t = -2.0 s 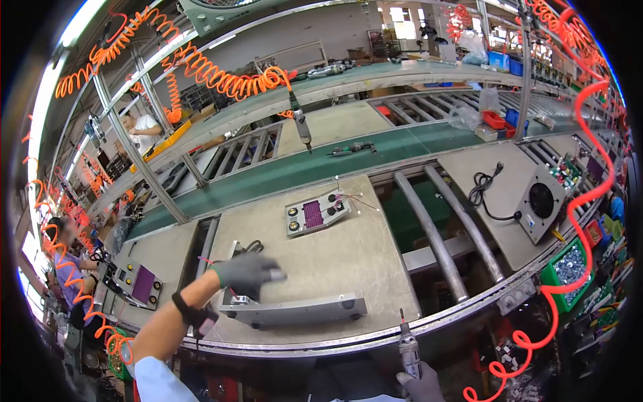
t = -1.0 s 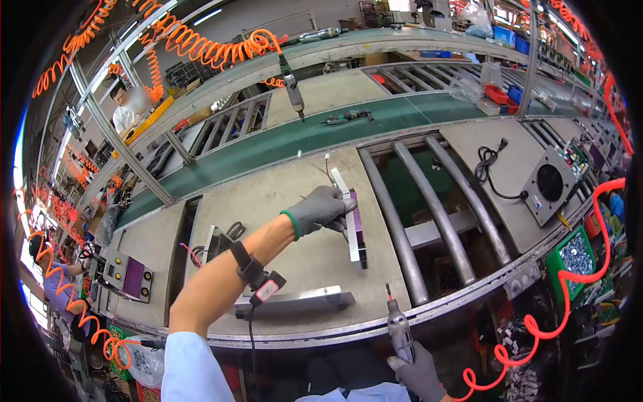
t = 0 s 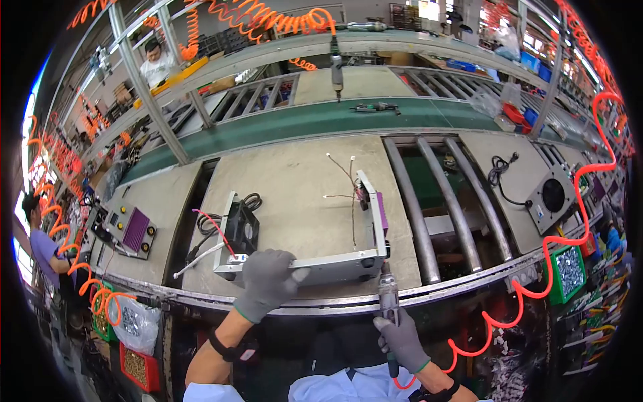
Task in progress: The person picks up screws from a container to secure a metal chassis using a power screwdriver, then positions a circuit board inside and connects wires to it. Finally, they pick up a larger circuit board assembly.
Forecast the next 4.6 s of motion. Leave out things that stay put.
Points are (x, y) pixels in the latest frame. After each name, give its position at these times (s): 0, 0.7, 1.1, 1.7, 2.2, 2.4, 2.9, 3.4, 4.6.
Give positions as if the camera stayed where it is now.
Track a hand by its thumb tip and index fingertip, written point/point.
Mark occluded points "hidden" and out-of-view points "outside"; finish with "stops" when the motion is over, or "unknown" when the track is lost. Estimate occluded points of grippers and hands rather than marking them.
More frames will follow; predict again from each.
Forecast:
power screwdriver with red coiled hose: (389, 301) (392, 298) (469, 310) (468, 289) (472, 291) (474, 289) (475, 285) (469, 286) (469, 287)
left hand: (309, 272)/(291, 267) (295, 276)/(277, 251) (368, 313)/(368, 305) (404, 300)/(406, 291) (424, 296)/(424, 290) (420, 287)/(418, 285) (419, 287)/(422, 280) (410, 287)/(411, 282) (421, 294)/(422, 287)
right hand: (377, 321)/(382, 320) (385, 321)/(390, 317) (482, 328)/(484, 302) (489, 302)/(485, 281) (496, 302)/(490, 279) (496, 303)/(491, 279) (497, 297)/(493, 275) stops

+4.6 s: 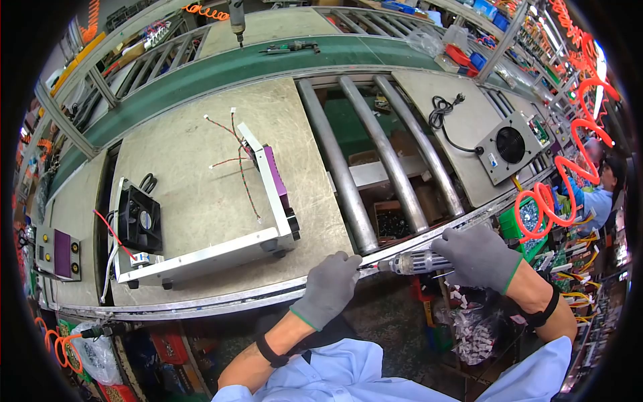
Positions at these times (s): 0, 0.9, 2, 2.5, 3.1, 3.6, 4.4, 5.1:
power screwdriver with red coiled hose: (418, 262) (421, 261) (420, 271) (416, 288) (358, 332) (322, 320) (318, 310) (314, 314)
left hand: (357, 272)/(358, 264) (324, 257)/(339, 259) (324, 288)/(337, 292) (334, 276)/(352, 286) (289, 288)/(297, 294) (271, 277)/(271, 275) (255, 258)/(247, 249) (255, 263)/(249, 251)
right hand: (451, 275)/(444, 250) (452, 274)/(447, 250) (453, 287)/(448, 262) (453, 309)/(445, 277) (366, 362)/(374, 333) (318, 352)/(327, 339) (308, 339)/(320, 330) (303, 341)/(316, 330)

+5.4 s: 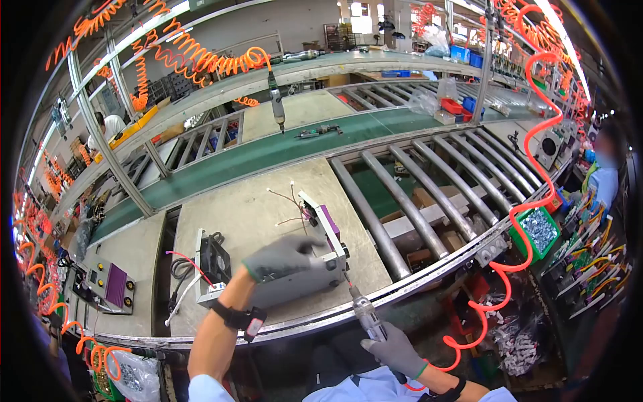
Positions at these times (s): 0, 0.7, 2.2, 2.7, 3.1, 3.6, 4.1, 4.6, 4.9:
power screwdriver with red coiled hose: (369, 320) (380, 331) (370, 311) (369, 311) (369, 309) (384, 325) (387, 329) (383, 333) (374, 317)
left hand: (312, 256)/(318, 243) (333, 272)/(342, 280) (333, 253)/(317, 262) (332, 256)/(319, 262) (331, 248)/(318, 256) (337, 306)/(345, 295) (349, 286)/(352, 292) (351, 294)/(353, 303) (325, 260)/(320, 253)
right hand: (365, 343)/(373, 336) (380, 357)/(389, 344) (364, 335)/(374, 332) (361, 335)/(373, 332) (362, 336)/(372, 331) (380, 350)/(385, 346) (388, 352)/(390, 338) (385, 357)/(389, 349) (372, 339)/(378, 335)

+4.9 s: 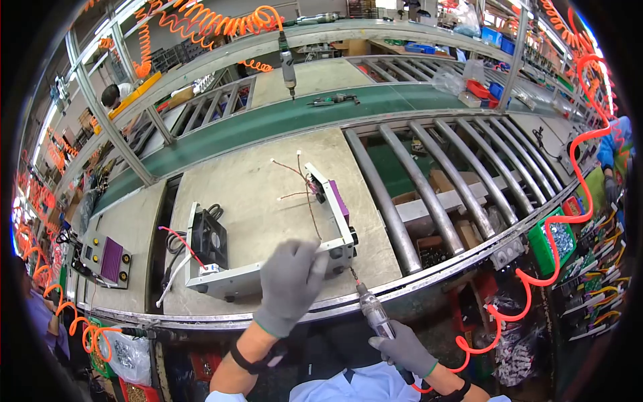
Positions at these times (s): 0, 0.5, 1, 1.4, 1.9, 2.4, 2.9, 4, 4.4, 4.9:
control panel with purple grille: (334, 201) (334, 201) (334, 201) (334, 201) (334, 201) (344, 201) (350, 192) (362, 209) stops
grey metal chassis with fan: (259, 278) (259, 278) (259, 278) (259, 278) (259, 278) (280, 267) (279, 258) (238, 284) stops
power screwdriver with red coiled hose: (377, 317) (375, 320) (373, 325) (376, 323) (377, 323) (469, 328) hidden hidden hidden hidden
left hand: (327, 254)/(322, 245) (338, 256)/(314, 262) (347, 257)/(324, 267) (350, 256)/(328, 264) (350, 255)/(329, 262) (266, 274)/(260, 263) (292, 289)/(286, 279) (277, 320)/(263, 307) outside unknown
right hand: (371, 342)/(378, 337) (369, 345)/(378, 340) (362, 347)/(373, 344) (366, 346)/(376, 343) (367, 347)/(376, 340) (474, 336)/(483, 329) (509, 265)/(511, 258) (280, 231)/(275, 230) (274, 217)/(275, 215) (289, 234)/(278, 221)

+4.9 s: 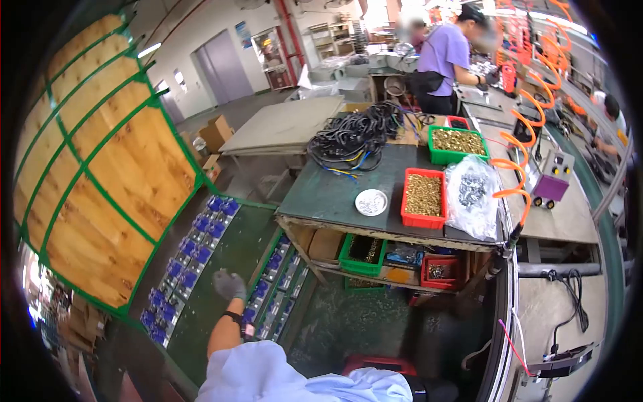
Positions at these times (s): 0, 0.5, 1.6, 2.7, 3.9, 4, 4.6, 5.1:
left hand: (231, 276)/(224, 271) (170, 325)/(155, 332) (253, 286)/(231, 274) (264, 292)/(248, 282) (472, 399)/(489, 381) (470, 399)/(486, 381) outside/(478, 380) outside/(479, 378)
right hand: outside/(549, 397) outside (472, 389)/(486, 383) outside outside outside outside outside

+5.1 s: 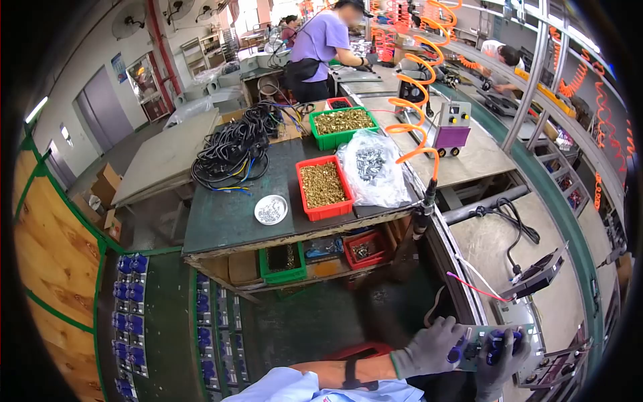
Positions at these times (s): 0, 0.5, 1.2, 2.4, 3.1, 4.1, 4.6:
green circuit board with blue capacitors: (502, 346) (514, 349) (545, 328) (534, 317) (534, 331) stops
green circuit board with blue capacitors: (462, 349) (273, 244) hidden hidden hidden hidden hidden
left hand: (457, 355)/(461, 328) (274, 253)/(259, 220) (224, 203)/(211, 192) (504, 328)/(504, 323) (507, 344)/(507, 337) (495, 342)/(503, 334) (497, 340)/(506, 332)
right hand: (494, 344)/(512, 329) (542, 338)/(527, 326) (545, 320)/(557, 320) (532, 312)/(543, 312) (535, 324)/(546, 326) (613, 250)/(614, 260) (616, 243)/(617, 248)

